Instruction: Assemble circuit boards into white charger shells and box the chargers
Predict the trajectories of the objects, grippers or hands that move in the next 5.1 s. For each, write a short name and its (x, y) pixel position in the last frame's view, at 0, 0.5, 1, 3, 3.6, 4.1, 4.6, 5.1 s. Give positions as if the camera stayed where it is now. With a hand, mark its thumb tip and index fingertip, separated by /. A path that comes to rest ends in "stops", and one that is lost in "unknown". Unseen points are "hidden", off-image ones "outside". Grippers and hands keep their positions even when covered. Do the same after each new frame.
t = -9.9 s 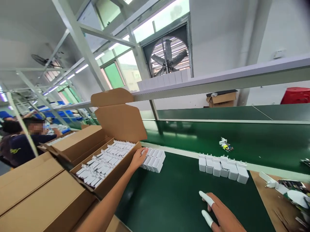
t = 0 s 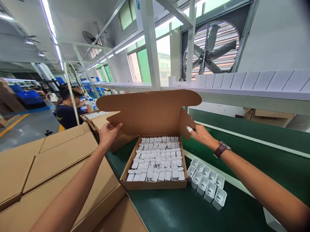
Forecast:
cardboard box filled with white chargers: (157, 161) (157, 162) (158, 162) (152, 163) (156, 166) (157, 164) (156, 169) (158, 171)
left hand: (122, 124)/(117, 123) (131, 125)/(131, 128) (125, 129)/(125, 133) (128, 168)/(129, 170) (122, 176)/(116, 155) (125, 185)/(127, 162) (112, 195)/(117, 175) (142, 200)/(142, 173)
right hand: (188, 128)/(192, 133) (180, 128)/(180, 131) unknown

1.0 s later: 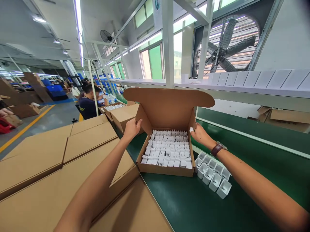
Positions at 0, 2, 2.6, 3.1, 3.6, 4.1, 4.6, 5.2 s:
cardboard box filled with white chargers: (168, 152) (162, 153) (167, 154) (167, 152) (166, 157) (168, 159) (171, 158) (165, 159)
left hand: (142, 120)/(141, 124) (142, 153)/(143, 155) (139, 157)/(134, 140) (142, 164)/(143, 147) (130, 172)/(133, 157) (155, 179)/(155, 158) (154, 180)/(147, 161) (157, 195)/(148, 176)

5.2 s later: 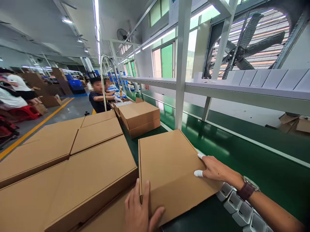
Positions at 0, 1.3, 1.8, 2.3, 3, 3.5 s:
cardboard box filled with white chargers: (170, 164) (168, 159) (164, 156) (161, 151) (161, 153) (172, 183)
left hand: (157, 206)/(149, 182) (153, 191)/(146, 176) (152, 193)/(143, 180) (150, 187)/(147, 168) (146, 187)/(142, 175) (134, 209)/(132, 201)

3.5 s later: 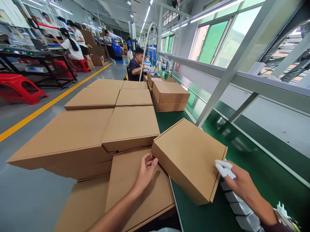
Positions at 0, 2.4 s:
cardboard box filled with white chargers: (189, 157) (138, 189)
left hand: (156, 160)/(152, 155) (121, 149)/(120, 140)
right hand: (218, 170)/(214, 163) (166, 209)/(171, 187)

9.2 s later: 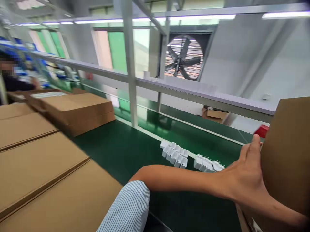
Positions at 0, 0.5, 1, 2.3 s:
empty open cardboard box: (287, 164) (157, 131) (93, 150) (109, 134)
left hand: outside (109, 118)/(118, 106) (28, 134)/(49, 142) (119, 148)/(123, 138)

